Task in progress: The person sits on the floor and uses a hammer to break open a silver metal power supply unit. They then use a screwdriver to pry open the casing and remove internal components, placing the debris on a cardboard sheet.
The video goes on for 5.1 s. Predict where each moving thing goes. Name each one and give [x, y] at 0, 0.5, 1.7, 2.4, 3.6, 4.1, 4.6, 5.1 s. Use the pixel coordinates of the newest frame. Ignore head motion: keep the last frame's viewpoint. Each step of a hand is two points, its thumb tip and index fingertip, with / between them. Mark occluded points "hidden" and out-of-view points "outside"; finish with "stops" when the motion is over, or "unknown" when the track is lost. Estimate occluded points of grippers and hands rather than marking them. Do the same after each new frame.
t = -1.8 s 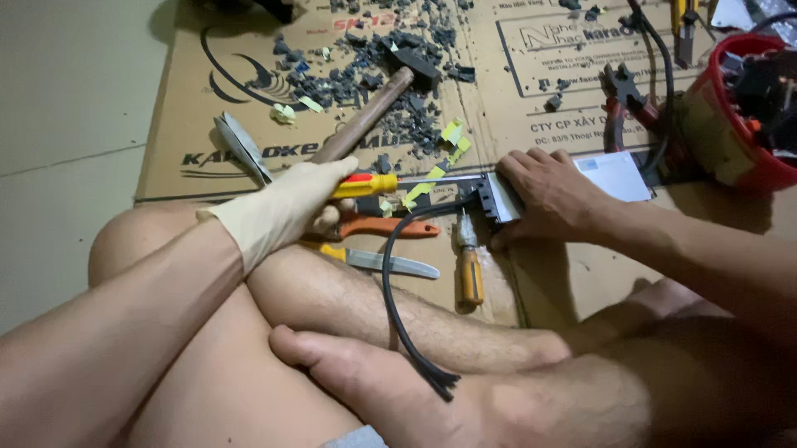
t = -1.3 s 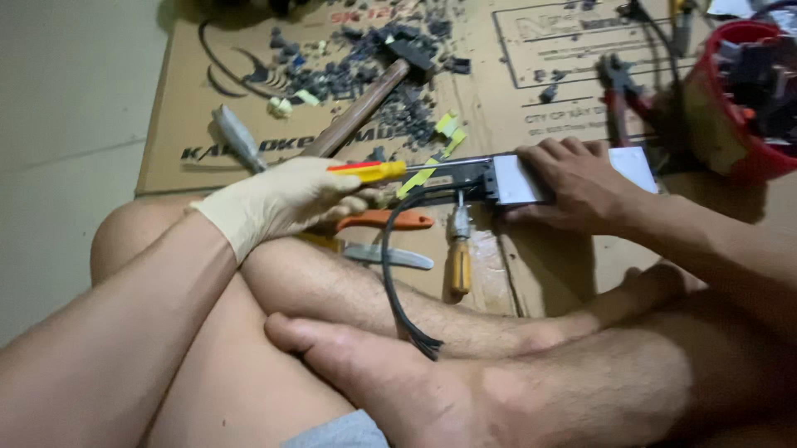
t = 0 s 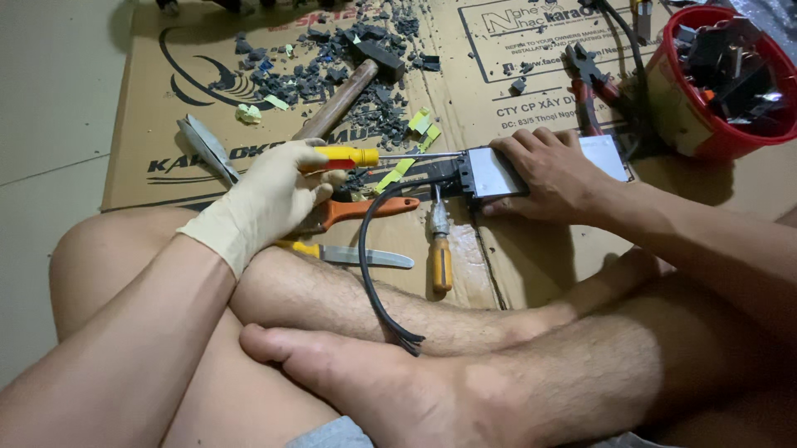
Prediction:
yellow and red screwdriver: [365, 157] [365, 164] [365, 161] [362, 158] [351, 146] [355, 149] stops
left hand: [327, 155]/[328, 141] [327, 150]/[319, 161] [318, 132]/[322, 167] [315, 127]/[315, 159] [302, 133]/[313, 158] [305, 135]/[314, 161] [310, 138]/[320, 165] [310, 138]/[323, 166]
right hand: [485, 212]/[494, 147] [485, 213]/[494, 149] [484, 212]/[493, 149] [478, 193]/[492, 148] [457, 159]/[457, 158] [456, 169]/[457, 161] [453, 158]/[461, 161] [450, 159]/[461, 164]

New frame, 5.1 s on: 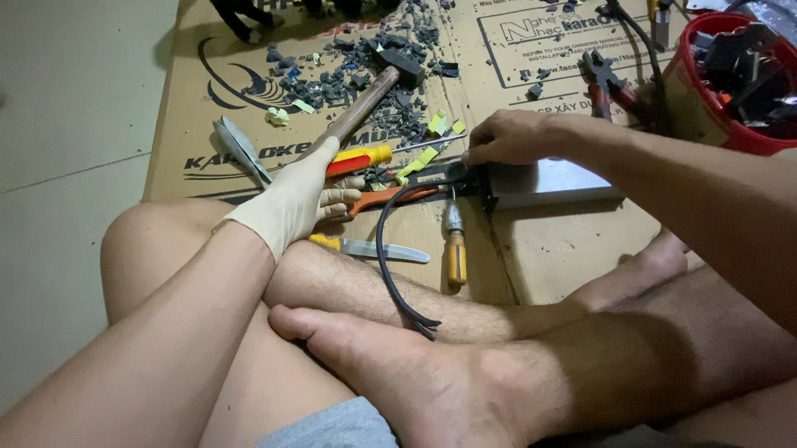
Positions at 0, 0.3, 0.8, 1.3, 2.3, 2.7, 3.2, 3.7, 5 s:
yellow and red screwdriver: [379, 153] [373, 151] [372, 147] [367, 144] [378, 147] [386, 154] [390, 160] [386, 201] [397, 205]
silver power supply unit with black cable: [558, 177] [558, 178] [557, 188] [561, 192] [577, 200] [577, 200] [576, 193] [569, 174] [570, 172]
left hand: [333, 138]/[344, 165] [330, 138]/[339, 164] [331, 131]/[339, 158] [327, 132]/[339, 158] [341, 133]/[341, 158] [352, 137]/[362, 171] [365, 178]/[373, 188] [393, 213]/[369, 209] [403, 216]/[384, 206]
right hand: [465, 159]/[475, 164] [466, 147]/[475, 154] [481, 162]/[482, 156] [494, 175]/[500, 175] [545, 121]/[546, 120] outside [538, 242]/[520, 184] [500, 217]/[515, 156] [510, 214]/[514, 155]

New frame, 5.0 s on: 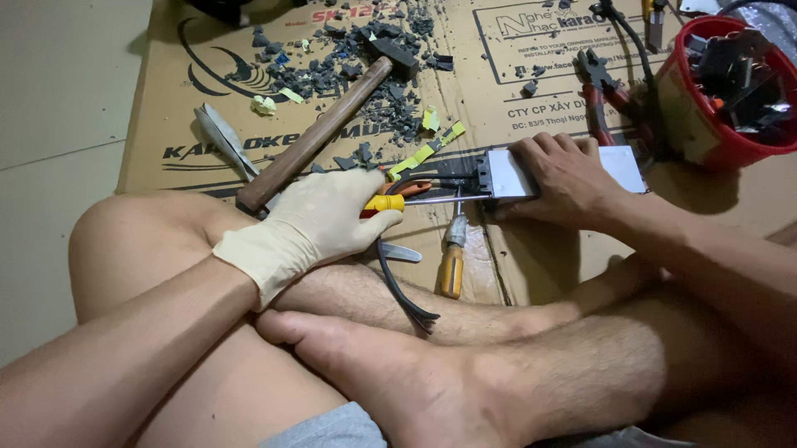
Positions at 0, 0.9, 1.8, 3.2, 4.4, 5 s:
left hand: [397, 215]/[378, 204] [406, 205]/[384, 197] [406, 216]/[385, 208] [400, 211]/[395, 184] [386, 202]/[375, 198] [372, 204]/[365, 178]

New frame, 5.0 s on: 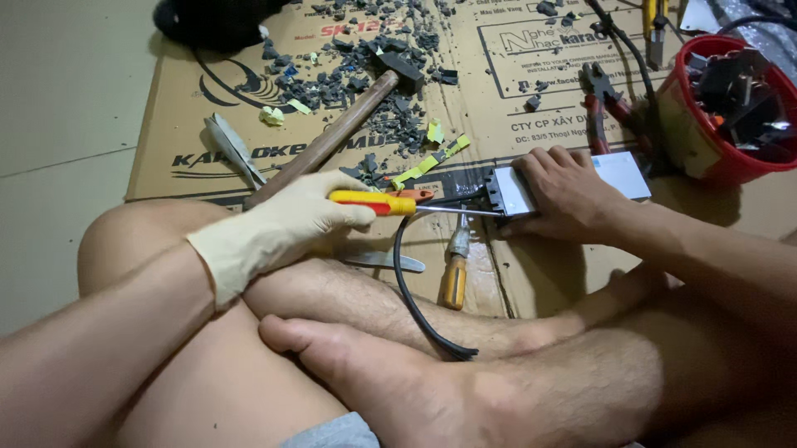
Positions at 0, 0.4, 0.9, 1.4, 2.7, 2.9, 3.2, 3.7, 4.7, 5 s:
left hand: [379, 216]/[371, 191] [389, 203]/[375, 216] [381, 182]/[372, 221] [398, 203]/[395, 200] [407, 204]/[406, 192] [383, 182]/[384, 197] [394, 193]/[380, 210] [388, 187]/[373, 206] [388, 188]/[383, 177] [391, 178]/[389, 202]
right hand: [506, 232]/[512, 171] [508, 231]/[515, 169] [505, 227]/[522, 164] [511, 226]/[523, 166] [515, 228]/[525, 166] [513, 225]/[522, 164] [512, 228]/[526, 165] stops

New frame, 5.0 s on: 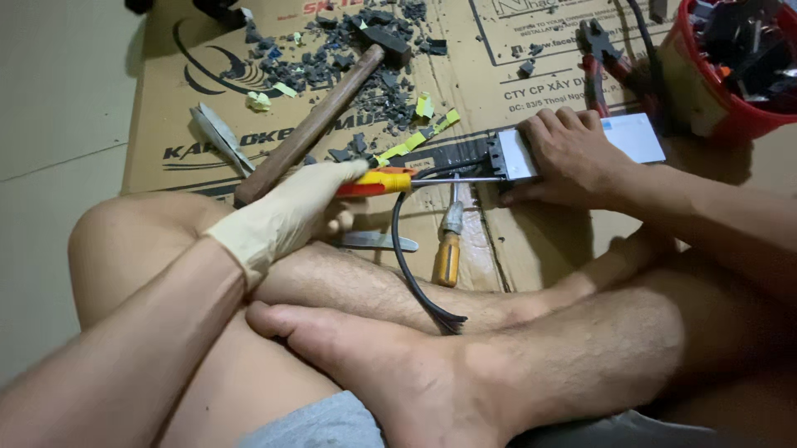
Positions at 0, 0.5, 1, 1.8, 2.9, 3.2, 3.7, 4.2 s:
yellow and red screwdriver: [398, 182] [398, 172] [399, 181] [398, 178] [396, 175] [393, 176] [396, 178] [392, 162]
left hand: [374, 155]/[375, 180] [361, 136]/[368, 177] [376, 174]/[379, 164] [363, 142]/[367, 189] [365, 163]/[366, 163] [359, 138]/[366, 174] [351, 139]/[364, 180] [377, 144]/[382, 134]
right hand: [506, 201]/[522, 134] [505, 201]/[521, 135] [510, 198]/[520, 134] [508, 198]/[521, 134] [507, 201]/[520, 131] [506, 200]/[513, 161] [497, 184]/[501, 173] [495, 190]/[502, 178]

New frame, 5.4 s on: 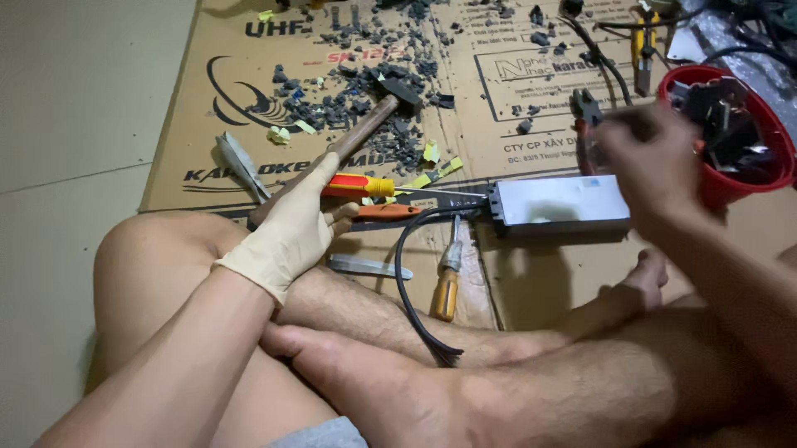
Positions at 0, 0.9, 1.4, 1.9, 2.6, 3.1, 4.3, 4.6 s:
yellow and red screwdriver: [381, 187] [393, 186] [400, 198] [392, 237] [384, 232] [382, 225] [375, 245] [375, 248]
silver power supply unit with black cable: [559, 204] [569, 203] [569, 204] [566, 204] [557, 208] [561, 213] [560, 238] [559, 238]
left hand: [336, 150]/[340, 173] [356, 149]/[346, 177] [368, 179]/[369, 190] [388, 245]/[372, 244] [385, 239]/[362, 239] [383, 238]/[354, 240] [371, 255]/[360, 241] [374, 262]/[359, 247]
right hand: [605, 133]/[603, 123] [494, 253]/[505, 177] [503, 248]/[506, 179] [503, 245]/[516, 181] [498, 250]/[515, 184] [489, 264]/[508, 163] [488, 273]/[520, 236] [492, 273]/[507, 231]

